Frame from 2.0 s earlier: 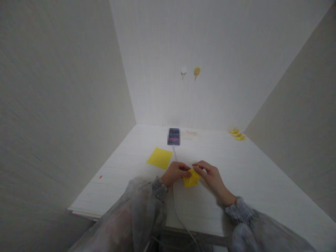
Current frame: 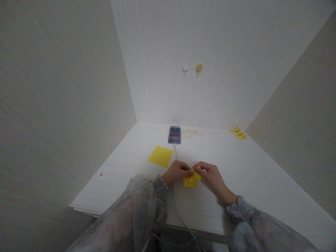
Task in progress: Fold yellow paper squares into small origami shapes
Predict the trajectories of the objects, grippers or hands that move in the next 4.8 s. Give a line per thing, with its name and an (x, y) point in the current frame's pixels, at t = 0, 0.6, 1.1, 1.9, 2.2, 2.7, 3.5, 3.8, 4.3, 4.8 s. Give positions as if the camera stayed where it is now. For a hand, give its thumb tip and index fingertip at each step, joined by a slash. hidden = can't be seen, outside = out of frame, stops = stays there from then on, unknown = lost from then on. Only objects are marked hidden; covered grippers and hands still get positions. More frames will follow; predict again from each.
folded yellow paper: (192, 178) (192, 177) (192, 179) (192, 176) (189, 166) (189, 170) (189, 165) (187, 164) (186, 164) (193, 174)
left hand: (194, 174)/(193, 173) (194, 174)/(192, 173) (194, 174)/(193, 173) (193, 173)/(192, 172) (189, 163)/(188, 162) (190, 165)/(188, 165) (190, 162)/(190, 165) (189, 159)/(188, 164) (191, 160)/(190, 163) (195, 167)/(195, 171)
right hand: (195, 168)/(193, 170) (199, 163)/(196, 165) (192, 170)/(193, 171) (202, 162)/(198, 163) (197, 162)/(193, 163) (193, 167)/(190, 167) (193, 166)/(192, 163) (191, 167)/(189, 162) (191, 170)/(187, 164) (194, 163)/(191, 164)

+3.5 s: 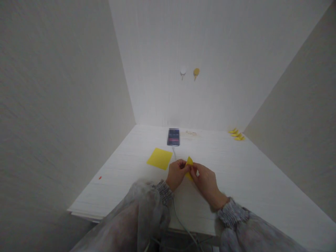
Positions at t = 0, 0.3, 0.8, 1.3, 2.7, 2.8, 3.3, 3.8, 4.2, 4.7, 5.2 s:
folded yellow paper: (189, 168) (187, 167) (186, 167) (193, 177) (191, 182) stops
left hand: (190, 165)/(190, 167) (189, 162)/(188, 167) (191, 164)/(190, 166) (195, 170)/(194, 174) (197, 182)/(194, 182) (196, 183)/(193, 183) (196, 184)/(193, 184) (198, 188)/(196, 187) (197, 183)/(194, 184) stops
right hand: (193, 168)/(192, 166) (191, 170)/(189, 165) (191, 173)/(187, 167) (194, 166)/(191, 167) (196, 168)/(194, 172) (197, 167)/(194, 170) (196, 170)/(194, 169) (198, 172)/(197, 174) (198, 167)/(196, 168) (197, 171)/(196, 174) (198, 166)/(198, 171)

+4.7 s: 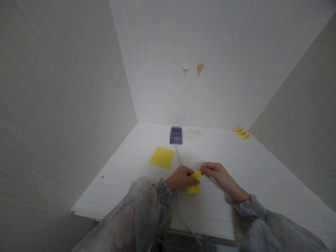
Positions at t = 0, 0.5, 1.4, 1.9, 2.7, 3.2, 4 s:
folded yellow paper: (194, 183) (193, 183) (194, 183) (195, 181) (193, 177) (194, 177) (191, 169)
left hand: (199, 183)/(195, 184) (198, 184)/(195, 185) (200, 182)/(198, 184) (199, 176)/(197, 178) (195, 171)/(193, 170) (196, 174)/(194, 171) (194, 167)/(189, 163)
right hand: (201, 169)/(200, 173) (202, 165)/(202, 170) (198, 173)/(198, 175) (198, 170)/(197, 171) (197, 174)/(197, 173) (195, 174)/(198, 173) (192, 170)/(191, 177)

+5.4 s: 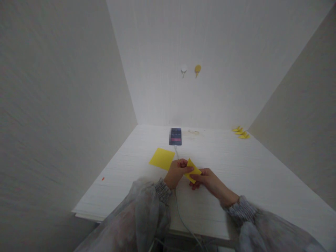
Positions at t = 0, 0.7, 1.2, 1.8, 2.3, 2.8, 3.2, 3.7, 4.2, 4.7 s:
folded yellow paper: (193, 172) (192, 173) (196, 176) (197, 178) (196, 176) (197, 171) (199, 170) (201, 166) (198, 173) (198, 171)
left hand: (194, 168)/(192, 167) (195, 170)/(187, 163) (199, 178)/(190, 166) (196, 172)/(191, 165) (199, 178)/(191, 165) (198, 178)/(190, 164) (199, 178)/(191, 163) (198, 174)/(191, 161) (193, 178)/(193, 166) (190, 159)/(195, 164)
right hand: (191, 175)/(190, 180) (194, 168)/(196, 171) (196, 166)/(199, 173) (197, 166)/(200, 171) (197, 166)/(199, 171) (201, 162)/(201, 168) (203, 161)/(203, 166) (207, 159)/(206, 162) (202, 170)/(201, 162) (207, 173)/(202, 172)

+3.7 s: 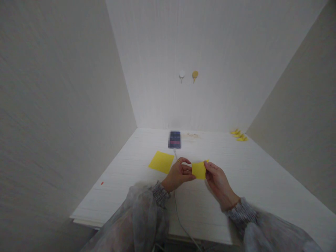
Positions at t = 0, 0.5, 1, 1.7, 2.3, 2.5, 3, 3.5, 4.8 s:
folded yellow paper: (199, 170) (196, 177) (196, 174) (195, 174) (193, 170) stops
left hand: (196, 178)/(189, 164) (191, 182)/(192, 170) (188, 163)/(193, 168) (194, 177)/(190, 162) (194, 179)/(189, 160) (194, 182)/(189, 160) stops
right hand: (205, 162)/(204, 166) (200, 174)/(199, 166) (205, 177)/(200, 176) (201, 181)/(198, 181) (199, 173)/(198, 175) stops

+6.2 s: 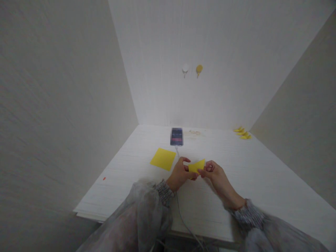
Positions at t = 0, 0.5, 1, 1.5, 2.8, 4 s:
folded yellow paper: (196, 167) (199, 169) (199, 168) (199, 168) (204, 164) (201, 175)
right hand: (199, 170)/(206, 169) (201, 169)/(210, 168) (202, 168)/(211, 166) (201, 168)/(210, 165) (205, 164)/(214, 162) (200, 174)/(199, 172)

